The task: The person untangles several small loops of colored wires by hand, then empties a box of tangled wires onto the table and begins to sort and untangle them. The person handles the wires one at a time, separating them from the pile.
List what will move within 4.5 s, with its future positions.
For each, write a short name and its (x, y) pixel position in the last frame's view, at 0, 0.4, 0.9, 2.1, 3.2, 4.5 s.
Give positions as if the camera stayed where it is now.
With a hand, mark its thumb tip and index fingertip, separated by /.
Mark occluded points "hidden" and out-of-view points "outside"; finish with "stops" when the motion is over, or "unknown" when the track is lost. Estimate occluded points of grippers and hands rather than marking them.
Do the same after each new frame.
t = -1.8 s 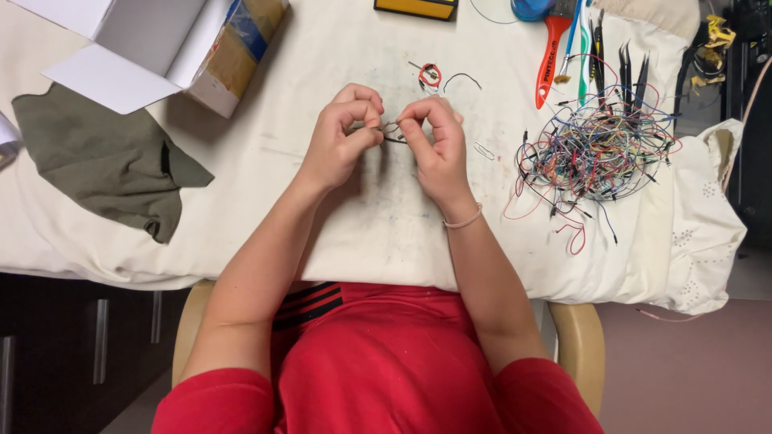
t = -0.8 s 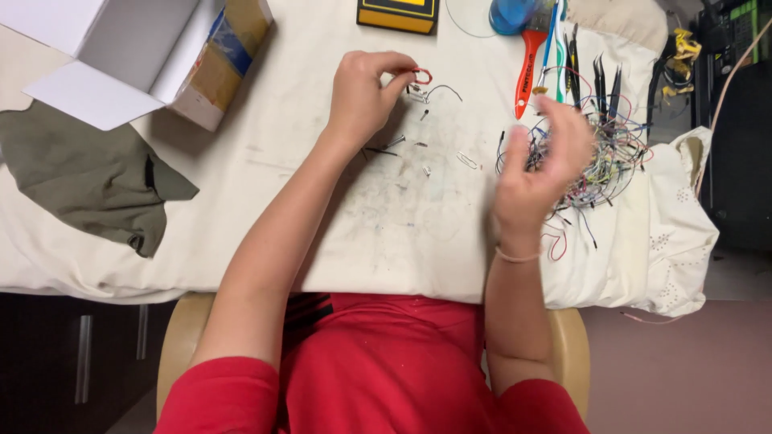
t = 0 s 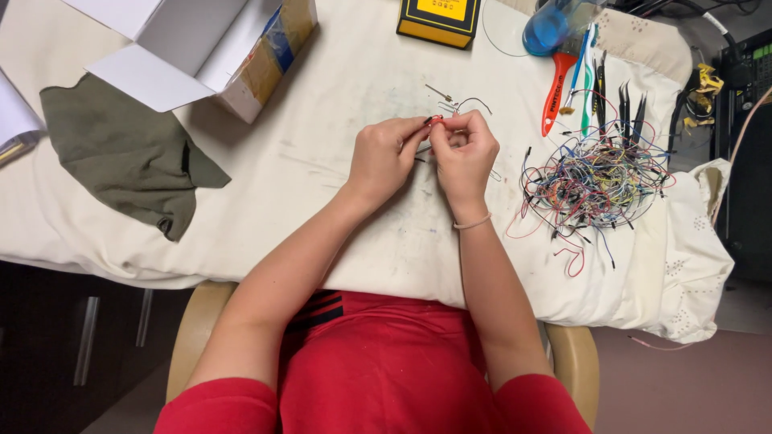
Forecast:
red jumper wire: (434, 121) (438, 121) (432, 120) (423, 119) (399, 98) (428, 128)
left hand: (426, 129)/(433, 125) (426, 128)/(434, 122) (425, 123)/(427, 108) (413, 117)/(413, 99) (384, 92)/(385, 96) (420, 123)/(428, 120)
right hand: (438, 125)/(444, 124) (440, 122)/(432, 112) (436, 124)/(436, 117) (438, 123)/(445, 106) (498, 124)/(486, 148) (437, 129)/(435, 126)

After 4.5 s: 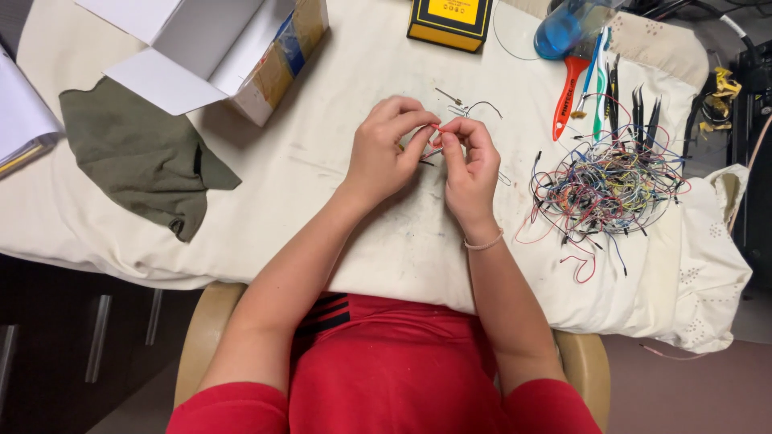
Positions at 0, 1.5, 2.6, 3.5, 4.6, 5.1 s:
red jumper wire: (437, 130) (431, 121) (434, 112) (682, 167) hidden hidden
thin metal pin with small wheel: (450, 96) (450, 96) (450, 96) (450, 96) (411, 140) (409, 132)
left hand: (429, 125)/(437, 123) (426, 120)/(404, 114) (382, 115)/(378, 115) (452, 192)/(439, 105) (393, 181)/(395, 137) (395, 141)/(388, 125)
right hand: (446, 131)/(444, 129) (444, 129)/(439, 114) (498, 115)/(495, 118) (716, 163)/(723, 156) (470, 124)/(486, 121) (462, 152)/(460, 126)

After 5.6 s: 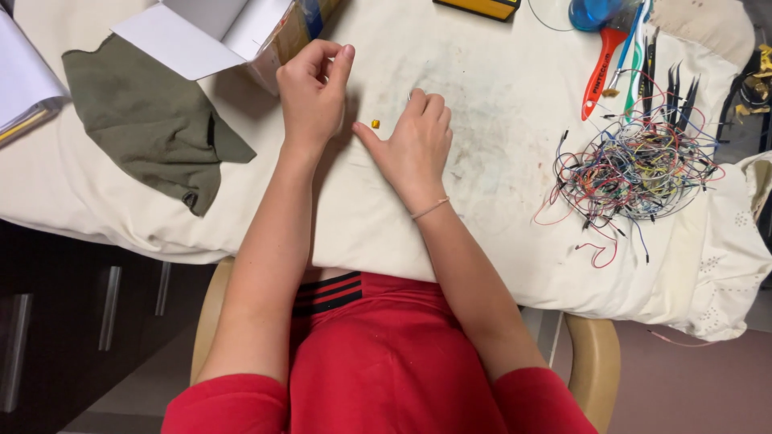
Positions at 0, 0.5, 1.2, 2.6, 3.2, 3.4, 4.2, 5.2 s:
tangled bundle of colored wires: (633, 170) (633, 170) (633, 170) (633, 170) (637, 164) (639, 159) (529, 86) (492, 98)
short straight black strip: (427, 151) (427, 151) (427, 151) (298, 9) (326, 74) (333, 92) (333, 92) (340, 82)
silver screw: (434, 130) (416, 129) outside hidden hidden hidden hidden hidden
left hand: (348, 48)/(347, 69) (348, 53)/(344, 77) (353, 82)/(363, 73) (226, 8)/outside (379, 33)/outside (575, 165)/(552, 93) (475, 15)/(477, 18) (329, 80)/(335, 74)
right hand: (356, 127)/(413, 102) (411, 102)/(412, 99) outside (311, 12)/(311, 10) (607, 176)/(652, 151) (662, 165)/(679, 149) (653, 131)/(673, 89) (684, 136)/(680, 129)

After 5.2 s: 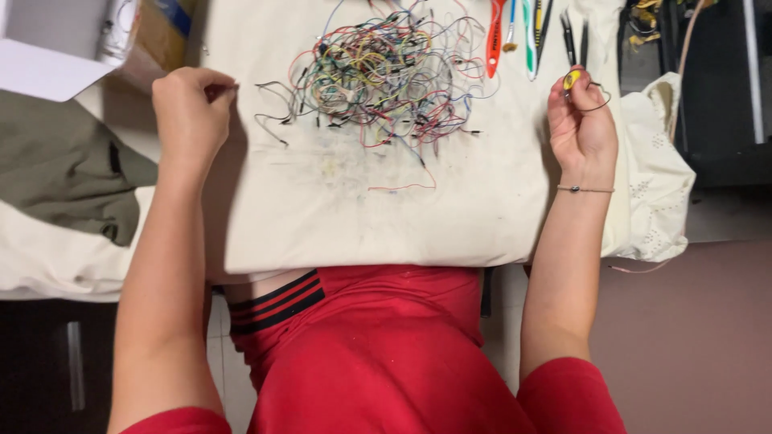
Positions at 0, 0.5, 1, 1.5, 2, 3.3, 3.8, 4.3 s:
blue jumper wire: hidden hidden hidden hidden outside outside outside (407, 8)
yellow component with black wire: (572, 81) outside outside stops
short straight black strip: (233, 84) (159, 43) hidden hidden hidden hidden hidden hidden
left hand: (230, 86)/(235, 79) (176, 6)/outside outside outside outside outside outside (396, 28)/(419, 4)
right hand: (579, 76)/(575, 70) (259, 6)/outside outside (370, 73)/outside (371, 55)/outside outside (392, 52)/(383, 50) outside

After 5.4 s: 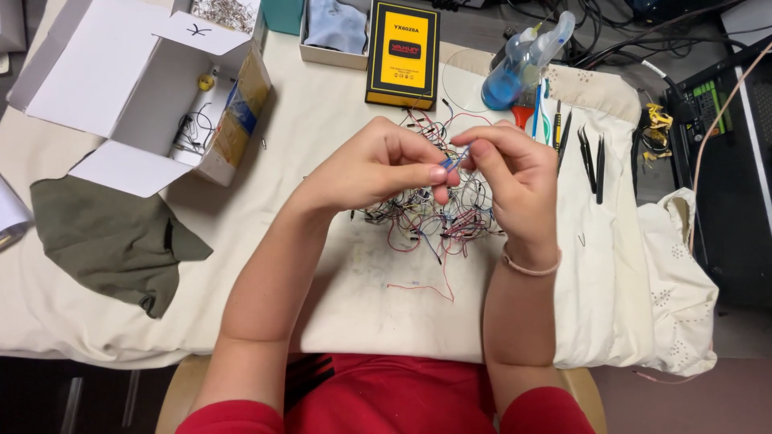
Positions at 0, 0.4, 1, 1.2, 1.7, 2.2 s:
blue jumper wire: (450, 164) (454, 153) (446, 121) (448, 119) (446, 124) (454, 124)
left hand: (441, 172)/(454, 182) (446, 161)/(461, 159) (448, 129)/(450, 129) (449, 126)/(450, 121) (438, 124)/(449, 124) (447, 126)/(451, 121)
right hand: (475, 139)/(455, 140) (457, 157)/(458, 147) (457, 128)/(472, 120) (458, 123)/(463, 105) (457, 126)/(446, 111) (469, 125)/(460, 128)

